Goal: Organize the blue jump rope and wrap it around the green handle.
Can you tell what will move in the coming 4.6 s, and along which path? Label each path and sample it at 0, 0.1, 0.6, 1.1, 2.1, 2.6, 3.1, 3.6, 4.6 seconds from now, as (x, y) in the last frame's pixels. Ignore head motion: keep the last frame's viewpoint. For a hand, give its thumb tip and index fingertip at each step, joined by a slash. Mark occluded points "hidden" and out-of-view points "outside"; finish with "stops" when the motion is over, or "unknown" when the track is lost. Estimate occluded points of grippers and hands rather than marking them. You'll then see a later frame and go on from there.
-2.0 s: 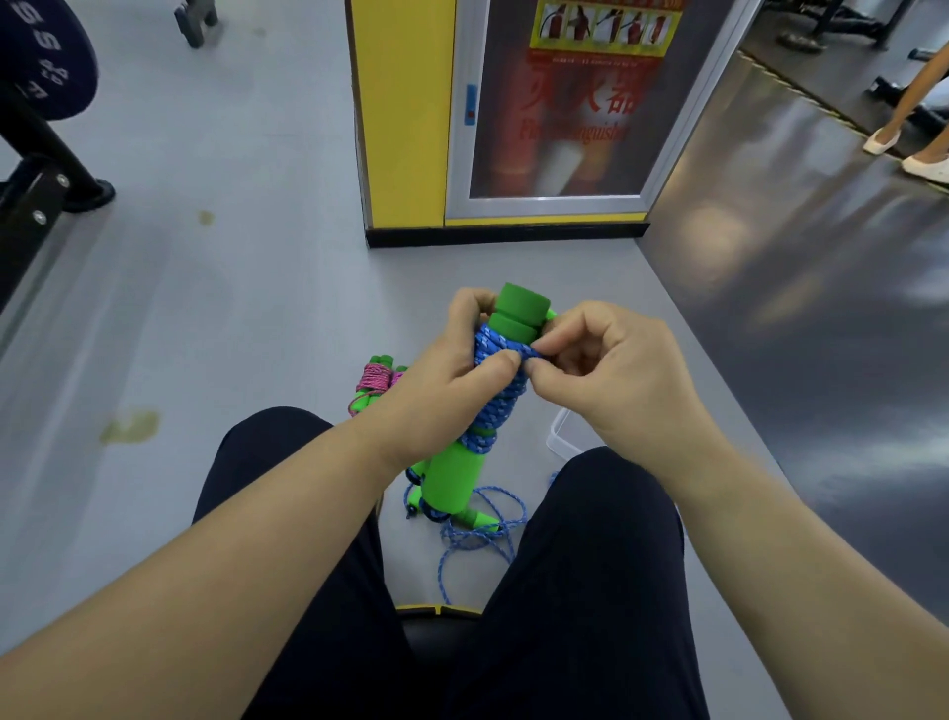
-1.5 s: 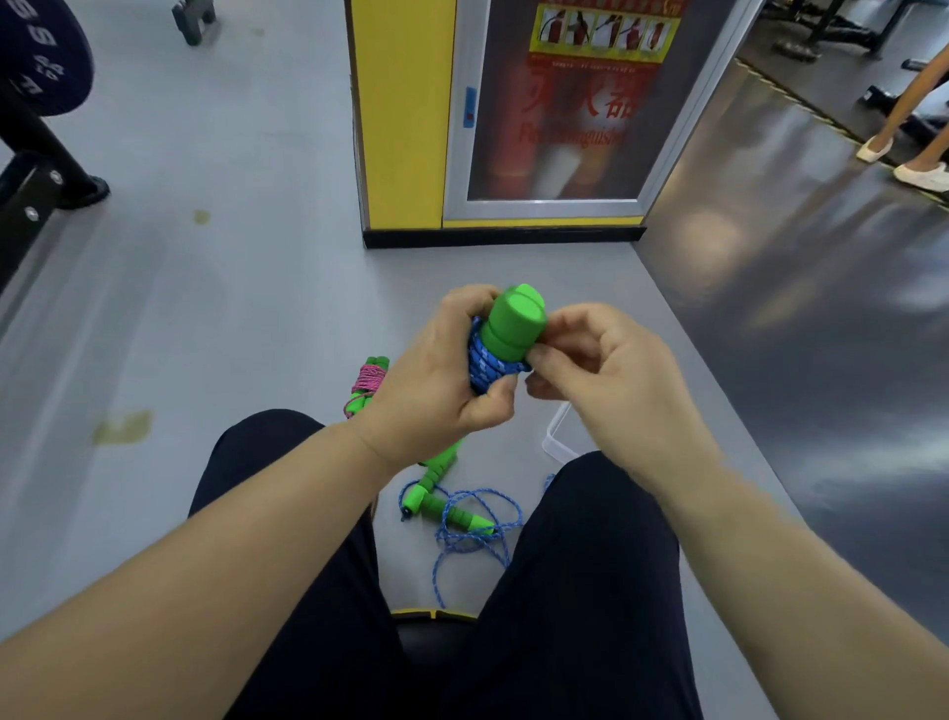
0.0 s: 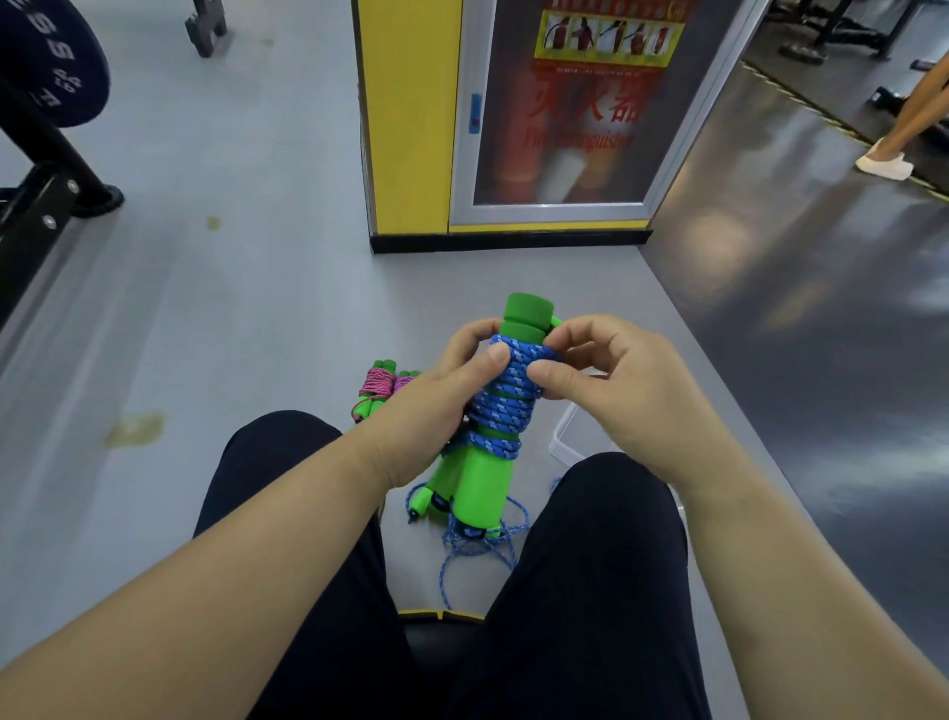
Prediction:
blue jump rope with green handles: (498, 410) (503, 413) (504, 407) (499, 420) (505, 401) (484, 384) (484, 392) (471, 391) (467, 413)
left hand: (521, 344)/(527, 328) (518, 358)/(528, 327) (534, 346)/(534, 326) (532, 342)/(531, 342) (522, 325)/(520, 307) (495, 311)/(496, 305) (492, 339)/(498, 299) (512, 366)/(504, 323) (543, 398)/(529, 362)
right hand: (525, 362)/(539, 351) (526, 365)/(547, 357) (536, 365)/(546, 360) (534, 385)/(535, 368) (530, 347)/(560, 339) (515, 346)/(515, 348) (516, 329)/(508, 333) (495, 381)/(497, 379) (525, 323)/(516, 329)

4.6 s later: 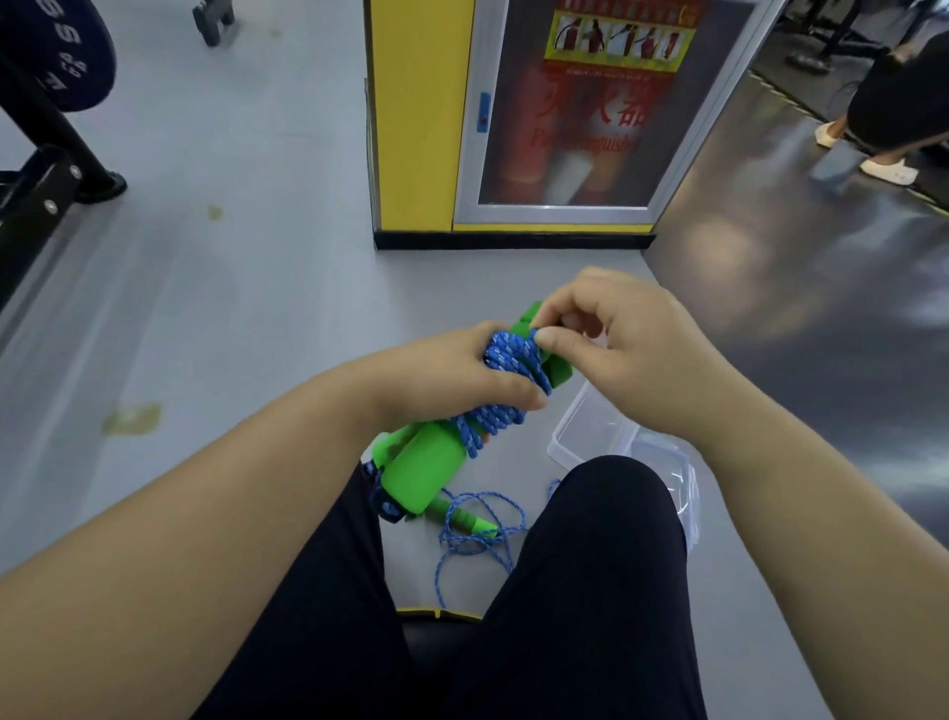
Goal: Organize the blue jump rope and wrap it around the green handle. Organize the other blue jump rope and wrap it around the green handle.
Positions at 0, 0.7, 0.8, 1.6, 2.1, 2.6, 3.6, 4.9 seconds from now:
blue jump rope with green handles: (474, 411) (471, 436) (472, 432) (488, 412) (470, 412) (452, 401) (440, 396) (440, 396)
blue jump rope with green handles: (464, 520) (464, 520) (464, 520) (464, 520) (464, 520) (464, 520) (445, 497) (458, 354)
left hand: (553, 399)/(537, 362) (527, 435)/(531, 427) (518, 423)/(529, 425) (484, 442)/(481, 428) (471, 419)/(459, 434) (449, 418)/(446, 420) (441, 485)/(430, 481) (456, 326)/(458, 321)
right hand: (537, 323)/(528, 329) (510, 363)/(503, 364) (499, 362)/(488, 353) (507, 350)/(512, 364) (483, 365)/(485, 374) (452, 412)/(449, 411) (434, 461)/(444, 470) (484, 370)/(489, 361)

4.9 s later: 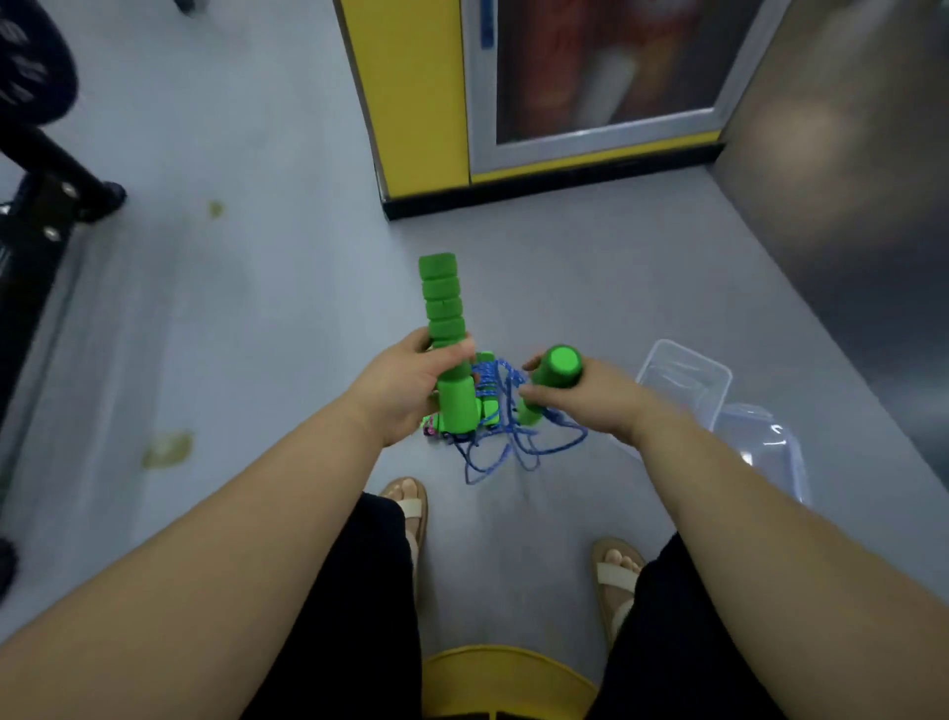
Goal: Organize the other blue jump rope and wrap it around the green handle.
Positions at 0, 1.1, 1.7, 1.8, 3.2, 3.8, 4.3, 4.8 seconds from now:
blue jump rope with green handles: (474, 398) (554, 490) (504, 531) (500, 531) (311, 313) (478, 360) (458, 358) (366, 270)
left hand: (471, 345)/(474, 336) (538, 535)/(561, 469) (534, 552)/(535, 531) (529, 555)/(533, 525) (342, 309)/(348, 294) (518, 382)/(530, 344) (477, 347)/(524, 342) (328, 257)/(367, 247)
right hand: (518, 393)/(524, 375) (546, 521)/(573, 486) (521, 607)/(500, 580) (520, 609)/(492, 586) (880, 53)/(861, 139) (701, 57)/(660, 140) (658, 381)/(635, 394) (586, 467)/(583, 499)

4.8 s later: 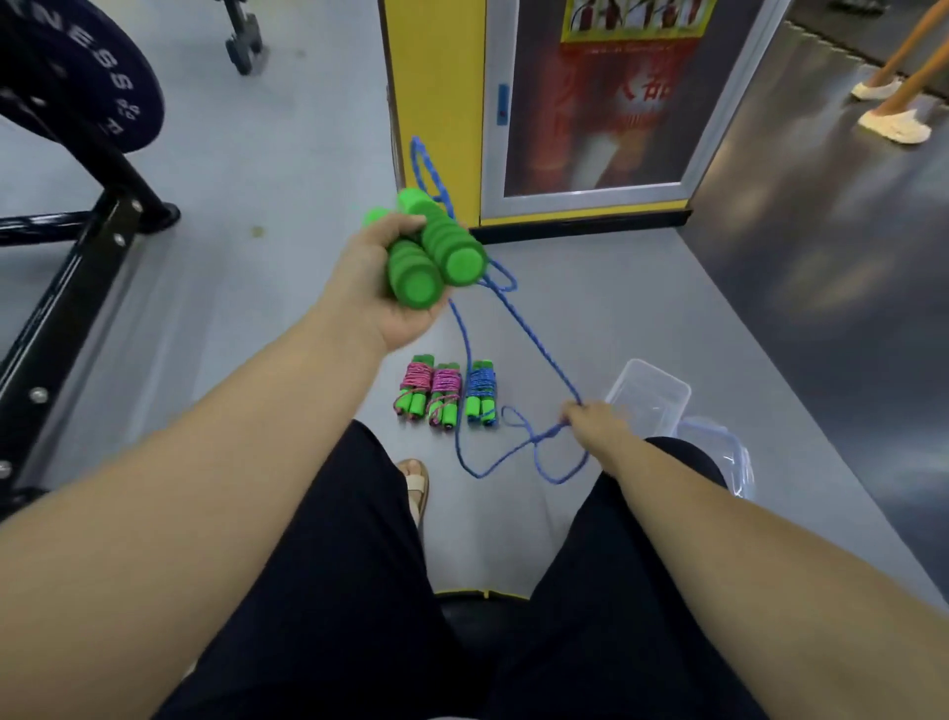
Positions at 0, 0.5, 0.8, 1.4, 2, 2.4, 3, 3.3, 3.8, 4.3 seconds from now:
blue jump rope with green handles: (430, 249) (384, 356) (394, 363) (500, 394) (494, 390) (472, 391) (554, 322) (532, 279) (370, 291) (528, 176)
left hand: (431, 224)/(451, 221) (399, 349)/(404, 345) (410, 365)/(413, 356) (510, 414)/(507, 379) (482, 388)/(471, 377) (410, 375)/(390, 358) (581, 337)/(594, 318) (564, 297)/(582, 292) (392, 286)/(401, 289) (563, 171)/(580, 173)
right hand: (563, 406)/(560, 427) (594, 359)/(581, 353) (623, 315)/(590, 296) (512, 344)/(563, 299) (592, 299)/(632, 277) (688, 320)/(682, 324) (625, 223)/(609, 211) (543, 329)/(539, 343) (699, 140)/(670, 161) (619, 75)/(595, 123)

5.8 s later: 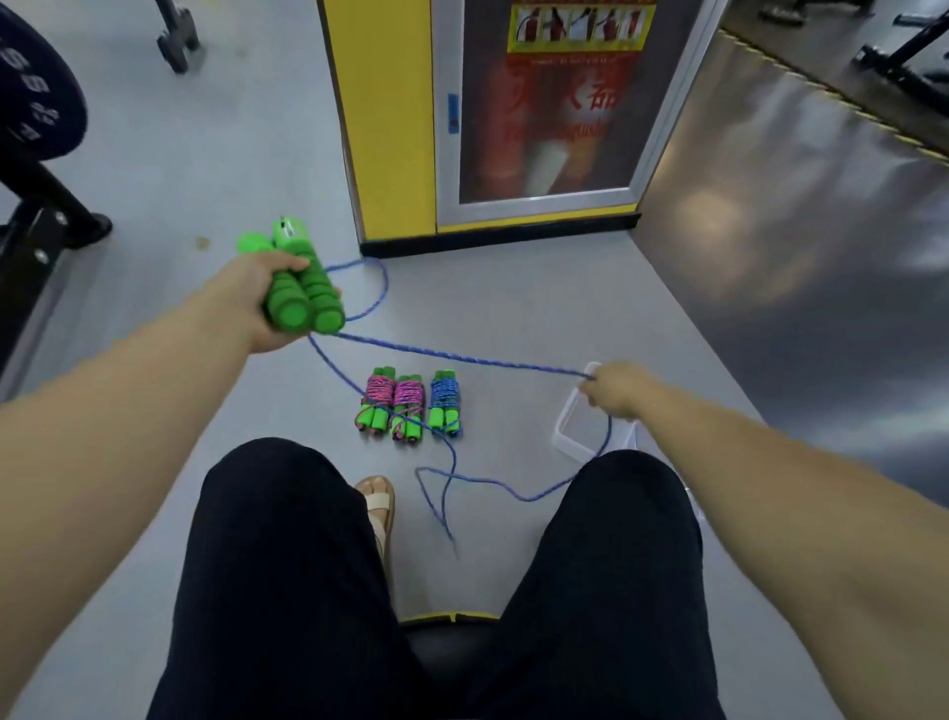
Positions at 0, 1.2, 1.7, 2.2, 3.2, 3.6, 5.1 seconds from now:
blue jump rope with green handles: (298, 282) (481, 398) (487, 425) (480, 434) (429, 342) (463, 343) (525, 375)
left hand: (313, 270)/(323, 271) (501, 398)/(500, 377) (508, 430)/(515, 426) (507, 447)/(515, 452) (454, 369)/(437, 371) (418, 345)/(419, 347) (498, 376)/(482, 356)
right hand: (579, 387)/(596, 400) (500, 353)/(482, 368) (487, 366)/(466, 380) (468, 377)/(456, 382) (458, 367)/(474, 375) (469, 351)/(485, 348) (504, 327)/(517, 327)

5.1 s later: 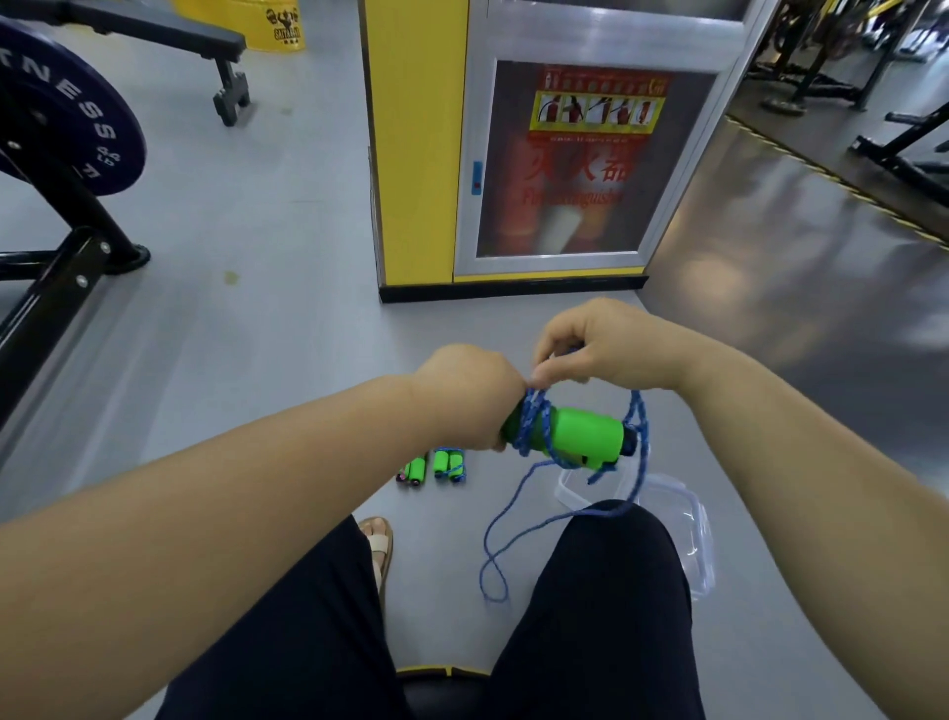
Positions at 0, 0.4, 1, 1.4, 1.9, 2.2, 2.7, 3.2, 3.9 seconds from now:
blue jump rope with green handles: (537, 426) (527, 422) (510, 356) (514, 380) (532, 383) (535, 384) (579, 387) (549, 396) (482, 374)
left hand: (511, 425)/(497, 405) (493, 409)/(535, 335) (525, 397)/(531, 367) (528, 418)/(518, 415) (509, 451)/(508, 441) (512, 453)/(520, 454) (536, 455)/(554, 471) (516, 458)/(533, 473) (454, 403)/(434, 403)
right hand: (521, 381)/(532, 381) (532, 354)/(560, 371) (525, 401)/(490, 363) (514, 348)/(484, 356) (528, 353)/(510, 353) (584, 375)/(515, 372) (518, 391)/(489, 412) (504, 414)/(508, 439) (502, 430)/(508, 436)

